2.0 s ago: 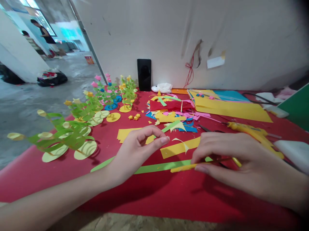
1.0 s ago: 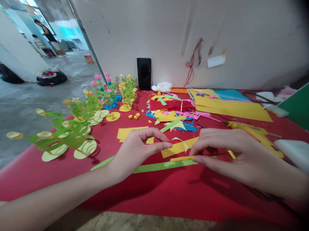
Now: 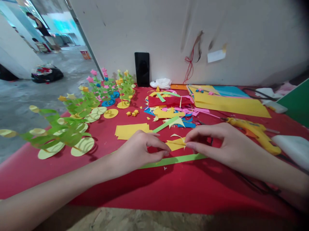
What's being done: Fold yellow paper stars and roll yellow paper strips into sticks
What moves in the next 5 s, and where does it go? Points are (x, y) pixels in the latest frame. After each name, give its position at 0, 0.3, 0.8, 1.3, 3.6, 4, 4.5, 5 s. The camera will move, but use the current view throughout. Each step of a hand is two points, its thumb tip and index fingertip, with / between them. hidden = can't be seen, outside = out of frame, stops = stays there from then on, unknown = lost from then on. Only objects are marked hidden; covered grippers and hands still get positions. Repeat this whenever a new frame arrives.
rolled yellow paper stick: (184, 144) (185, 143) (193, 140) (194, 146) (260, 147) (188, 140) (192, 136) (198, 138)
left hand: (166, 152)/(172, 155) (170, 153)/(172, 156) (177, 152)/(190, 157) (177, 166)/(185, 168) (171, 157)/(177, 157) (174, 153)/(183, 150) (176, 161)/(182, 165) (177, 162)/(180, 159)
right hand: (186, 144)/(186, 148) (187, 145)/(188, 148) (192, 141)/(192, 143) (190, 144)/(190, 149) (248, 140)/(238, 178) (188, 137)/(188, 147) (180, 153)/(184, 153) (182, 155)/(181, 157)

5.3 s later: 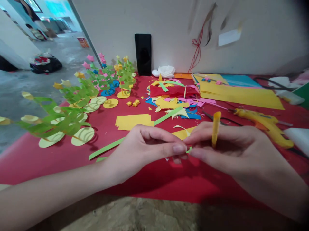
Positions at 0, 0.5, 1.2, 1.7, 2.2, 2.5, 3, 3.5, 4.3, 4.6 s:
rolled yellow paper stick: (215, 129) (216, 134) (210, 132) (207, 131) (210, 131) (206, 129) (213, 136) (208, 138) (220, 125) (211, 135)
left hand: (182, 149)/(188, 152) (186, 146)/(189, 159) (181, 152)/(180, 157) (185, 154)/(183, 161) (183, 150)/(181, 160) (186, 149)/(184, 163) (184, 149)/(183, 161) (185, 154)/(184, 163) (186, 157)/(184, 167) (185, 154)/(184, 164)
right hand: (188, 152)/(184, 148) (185, 155)/(182, 150) (184, 152)/(184, 150) (188, 150)/(186, 153) (188, 149)/(183, 149) (188, 148)/(182, 149) (186, 151)/(186, 155) (189, 157)/(190, 164) (195, 145)/(197, 151) (188, 153)/(187, 159)

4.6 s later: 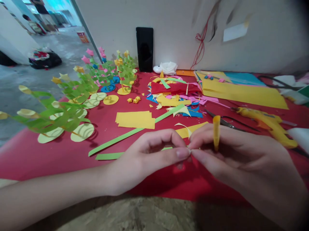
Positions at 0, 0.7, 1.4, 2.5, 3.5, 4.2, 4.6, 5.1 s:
rolled yellow paper stick: (216, 133) (216, 131) (217, 120) (213, 129) (209, 119) (197, 127) (205, 123) (208, 130)
left hand: (189, 152)/(187, 163) (189, 152)/(186, 165) (188, 151)/(193, 156) (187, 152)/(181, 151) (180, 144)/(191, 145) (179, 143)/(184, 144) (172, 128)/(171, 129) (173, 122)/(176, 128)
right hand: (191, 151)/(190, 157) (189, 149)/(195, 159) (194, 142)/(198, 147) (192, 147)/(193, 155) (192, 137)/(189, 142) (183, 143)/(185, 151) (191, 131)/(183, 140) (196, 136)/(194, 158)

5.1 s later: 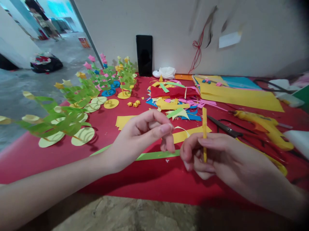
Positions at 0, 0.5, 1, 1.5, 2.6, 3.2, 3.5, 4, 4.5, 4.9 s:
rolled yellow paper stick: (205, 134) (208, 135) (187, 147) (190, 140) (196, 159) (199, 159) (186, 147) (185, 147) (188, 145) (192, 141)
left hand: (171, 127)/(174, 132) (168, 142)/(159, 145) (181, 145)/(183, 145) (173, 135)/(171, 145) (183, 148)/(181, 146) (180, 148)/(185, 144) (177, 147)/(182, 148) (173, 146)/(178, 150) (176, 147)/(179, 152) (175, 152)/(186, 152)
right hand: (194, 140)/(192, 162) (193, 140)/(191, 161) (180, 153)/(179, 176) (185, 141)/(182, 157) (188, 148)/(182, 179) (183, 148)/(189, 174) (182, 153)/(191, 184) (183, 154)/(183, 179) (184, 150)/(186, 176) (185, 146)/(188, 167)

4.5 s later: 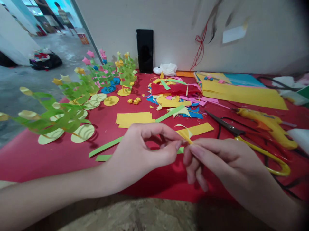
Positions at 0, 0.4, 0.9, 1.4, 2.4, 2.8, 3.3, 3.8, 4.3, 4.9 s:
rolled yellow paper stick: (190, 142) (195, 138) (192, 144) (190, 143) (198, 153) (189, 143) (188, 145) (197, 160) (209, 145) (200, 153)
left hand: (178, 144)/(181, 150) (177, 150)/(190, 150) (183, 144)/(185, 144) (181, 142)/(183, 143) (179, 141)/(186, 143) (184, 142)/(183, 147) (184, 145)/(181, 151) (183, 147)/(185, 151) (178, 133)/(181, 139) (179, 136)/(184, 135)
right hand: (186, 148)/(189, 174) (188, 143)/(190, 166) (183, 149)/(187, 167) (184, 149)/(186, 164) (188, 144)/(188, 168) (186, 147)/(187, 169) (186, 150)/(186, 171) (184, 151)/(187, 176) (200, 127)/(196, 148) (189, 139)/(186, 157)

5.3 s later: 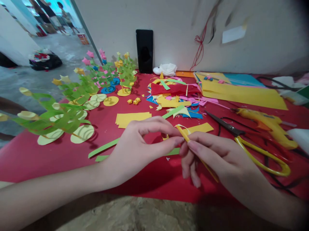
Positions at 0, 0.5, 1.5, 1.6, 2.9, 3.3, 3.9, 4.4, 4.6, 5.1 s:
rolled yellow paper stick: (195, 151) (187, 144) (201, 157) (204, 150) (198, 154) (188, 142) (200, 153) (197, 154) (196, 154) (207, 138)
left hand: (181, 141)/(182, 141) (177, 141)/(175, 147) (177, 148)/(177, 151) (177, 150)/(179, 154) (181, 143)/(185, 143) (180, 142)/(182, 143) (177, 136)/(180, 140) (178, 138)/(180, 142) (177, 138)/(179, 143) (169, 127)/(171, 135)
right hand: (184, 143)/(183, 160) (183, 148)/(184, 168) (188, 140)/(192, 161) (192, 135)/(194, 154) (188, 145)/(188, 164) (184, 145)/(185, 162) (188, 137)/(184, 155) (184, 142)/(183, 158) (183, 144)/(183, 161) (202, 121)/(195, 135)

